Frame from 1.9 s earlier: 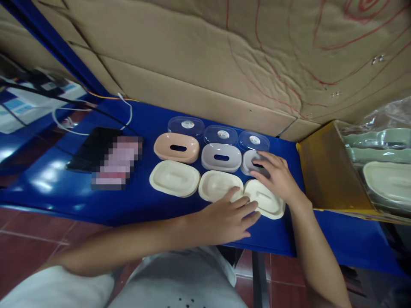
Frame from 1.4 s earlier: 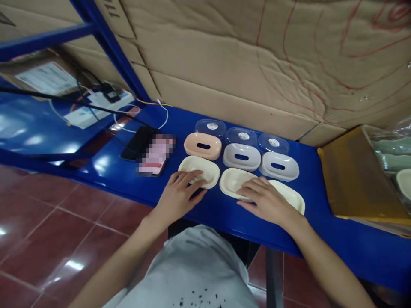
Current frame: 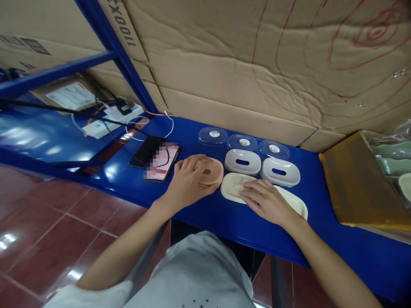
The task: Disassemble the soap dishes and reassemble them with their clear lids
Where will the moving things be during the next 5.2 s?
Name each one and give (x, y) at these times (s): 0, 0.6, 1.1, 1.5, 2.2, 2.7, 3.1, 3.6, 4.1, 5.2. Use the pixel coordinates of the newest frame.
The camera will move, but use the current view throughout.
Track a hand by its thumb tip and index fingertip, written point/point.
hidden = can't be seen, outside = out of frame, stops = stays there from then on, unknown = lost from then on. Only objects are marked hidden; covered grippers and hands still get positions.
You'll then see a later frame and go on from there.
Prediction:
peach soap dish insert: (207, 172) (203, 179) (206, 181) (206, 181) (204, 180) (202, 179) (197, 180) (199, 179) (201, 177) (200, 158)
clear lid with sticker: (213, 136) (213, 136) (213, 136) (216, 135) (207, 176) (203, 177) (199, 178) (200, 176) (201, 175) (200, 155)
left hand: (216, 179)/(211, 163) (213, 189)/(210, 171) (217, 174)/(216, 152) (225, 147)/(223, 127) (212, 190)/(216, 164) (208, 191)/(208, 166) (203, 195)/(207, 168) (205, 193)/(209, 170) (208, 192)/(211, 169) (232, 203)/(240, 183)
right hand: (245, 198)/(240, 196) (244, 198)/(239, 197) (244, 198)/(238, 197) (246, 196)/(243, 195) (229, 196)/(219, 180) (219, 193)/(207, 175) (212, 192)/(205, 175) (215, 190)/(205, 173) (214, 191)/(206, 174) (244, 169)/(250, 152)

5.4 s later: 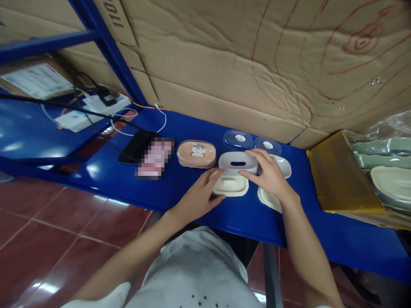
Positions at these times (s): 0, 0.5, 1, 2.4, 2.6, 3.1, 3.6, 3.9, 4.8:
gray soap dish insert: (238, 163) (230, 178) (230, 181) (226, 178) (228, 180) (230, 183) (229, 182) (229, 183) (226, 182)
cream soap dish base: (230, 184) (228, 193) (226, 195) hidden hidden hidden hidden hidden hidden
clear lid with sticker: (238, 139) (238, 139) (238, 139) (238, 139) (238, 139) (237, 140) (239, 154) (229, 179) (226, 179)
left hand: (224, 195)/(228, 171) (222, 193)/(220, 166) (223, 196)/(225, 173) (222, 193)/(228, 183) (223, 195)/(229, 184) (225, 198)/(229, 185) (223, 196)/(225, 175) (224, 195)/(219, 166) (223, 195)/(221, 167)
right hand: (241, 169)/(245, 150) (235, 192)/(232, 167) (235, 196)/(231, 170) (233, 193)/(226, 172) (233, 192)/(230, 167) (237, 156)/(236, 138) (235, 167)/(235, 144) (232, 194)/(228, 169) (228, 194)/(223, 170)

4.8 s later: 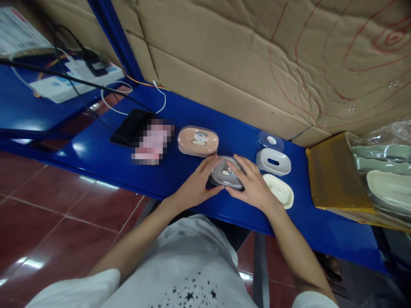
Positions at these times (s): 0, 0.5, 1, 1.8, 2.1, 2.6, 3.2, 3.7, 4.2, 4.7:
peach soap dish insert: (198, 142) (198, 142) (198, 142) (205, 126) stops
gray soap dish insert: (227, 174) (226, 174) (230, 165) (239, 139) stops
gray soap dish insert: (274, 162) (274, 162) (274, 162) (274, 162) (277, 158) (279, 159) (249, 164) stops
cream soap dish base: (278, 191) (278, 191) (278, 191) (278, 191) (278, 191) (261, 181) hidden hidden hidden hidden
clear lid with sticker: (198, 139) (198, 139) (198, 139) (206, 123) stops
clear lid with sticker: (227, 171) (227, 171) (230, 163) (240, 137) stops
clear lid with sticker: (270, 141) (270, 141) (270, 141) (270, 141) (270, 141) (270, 141) (270, 141) (270, 141) (272, 158) (247, 165)
left hand: (224, 186)/(224, 158) (225, 187)/(224, 159) (221, 182)/(223, 159) (213, 147)/(218, 134) (247, 182)/(258, 173) (247, 188)/(256, 176) (233, 181)/(245, 161) (232, 180)/(242, 158) (234, 175)/(244, 161) (236, 175)/(246, 151)
right hand: (228, 186)/(226, 162) (228, 186)/(226, 162) (231, 177)/(230, 154) (252, 149)/(255, 130) (272, 171)/(275, 152) (273, 174)/(278, 156) (247, 184)/(250, 158) (253, 179)/(256, 154) (265, 166)/(276, 148) (249, 185)/(253, 160)

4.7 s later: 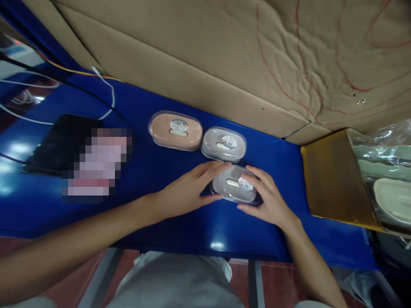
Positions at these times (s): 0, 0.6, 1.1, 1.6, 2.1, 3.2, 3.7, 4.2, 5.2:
peach soap dish insert: (175, 132) (175, 132) (175, 133) (183, 173) (193, 189) (206, 183) (184, 163) (180, 157) (180, 164)
gray soap dish insert: (233, 184) (233, 185) (259, 166) (262, 162) (266, 164) stops
cream soap dish base: hidden hidden hidden hidden hidden hidden (199, 192) (180, 200) (162, 217)
clear lid with sticker: (176, 128) (176, 128) (175, 128) (183, 170) (183, 152) (181, 133) stops
clear lid with sticker: (225, 143) (225, 143) (225, 143) (225, 143) (225, 143) (225, 143) (225, 143) (225, 143) (227, 131)
clear lid with sticker: (235, 181) (234, 183) (260, 164) (263, 159) (268, 161) stops
left hand: (221, 196)/(232, 166) (221, 199)/(232, 173) (195, 153)/(202, 132) (184, 182)/(191, 166) (186, 168)/(187, 145) (200, 203)/(216, 181) (182, 177)/(195, 156) (182, 172)/(191, 151) (178, 184)/(195, 152)
right hand: (239, 205)/(242, 175) (232, 206)/(234, 176) (259, 180)/(261, 161) (256, 179)/(257, 162) (212, 214)/(204, 202) (220, 209)/(214, 200) (218, 209)/(210, 206) (203, 215)/(195, 212) (227, 140)/(225, 125)

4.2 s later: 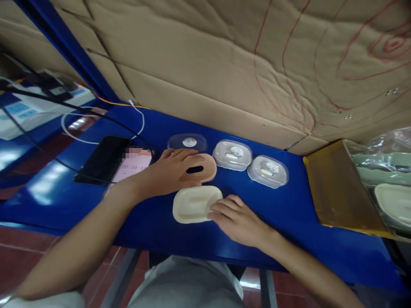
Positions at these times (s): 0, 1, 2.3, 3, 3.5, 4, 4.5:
peach soap dish insert: (195, 169) (195, 174) (182, 174) stops
gray soap dish insert: (232, 156) (232, 156) (233, 178) (235, 187) (236, 179) (232, 174) (230, 179)
cream soap dish base: (197, 204) (181, 210) stops
cream soap dish base: hidden hidden hidden hidden (239, 199) (237, 212) (235, 215)
clear lid with sticker: (233, 153) (233, 145) (233, 152) stops
left hand: (196, 182)/(203, 163) (191, 193)/(206, 164) (226, 187)/(237, 191) (225, 202)/(229, 196) (234, 192)/(231, 191) (229, 226)/(225, 227) (229, 237)/(228, 231)
right hand: (215, 221)/(207, 219) (234, 152)/(232, 140) (239, 185)/(230, 181) (235, 192)/(232, 194) (242, 189)/(234, 184) (238, 185)/(230, 180) (265, 178)/(258, 158)

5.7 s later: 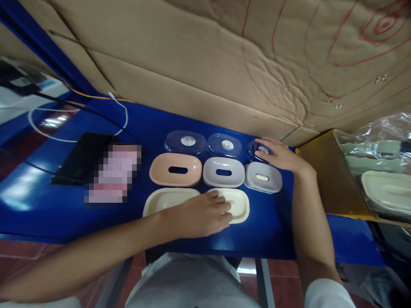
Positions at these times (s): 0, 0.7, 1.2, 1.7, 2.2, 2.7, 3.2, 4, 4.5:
gray soap dish insert: (263, 178) (256, 176) (258, 173) (258, 171) (264, 175) (274, 169) (258, 164) (256, 176) (259, 177)
cream soap dish base: (230, 205) (230, 217) stops
cream soap dish base: hidden hidden hidden hidden (254, 187) (254, 187) (262, 201) (269, 218) (269, 218)
left hand: (228, 221)/(222, 220) (225, 195)/(217, 196) (220, 184)/(217, 184) (221, 185)/(217, 184) (220, 183)/(216, 182) (228, 222)/(229, 208) (225, 223)/(229, 215) (227, 218)/(231, 205) (194, 158)/(193, 142)

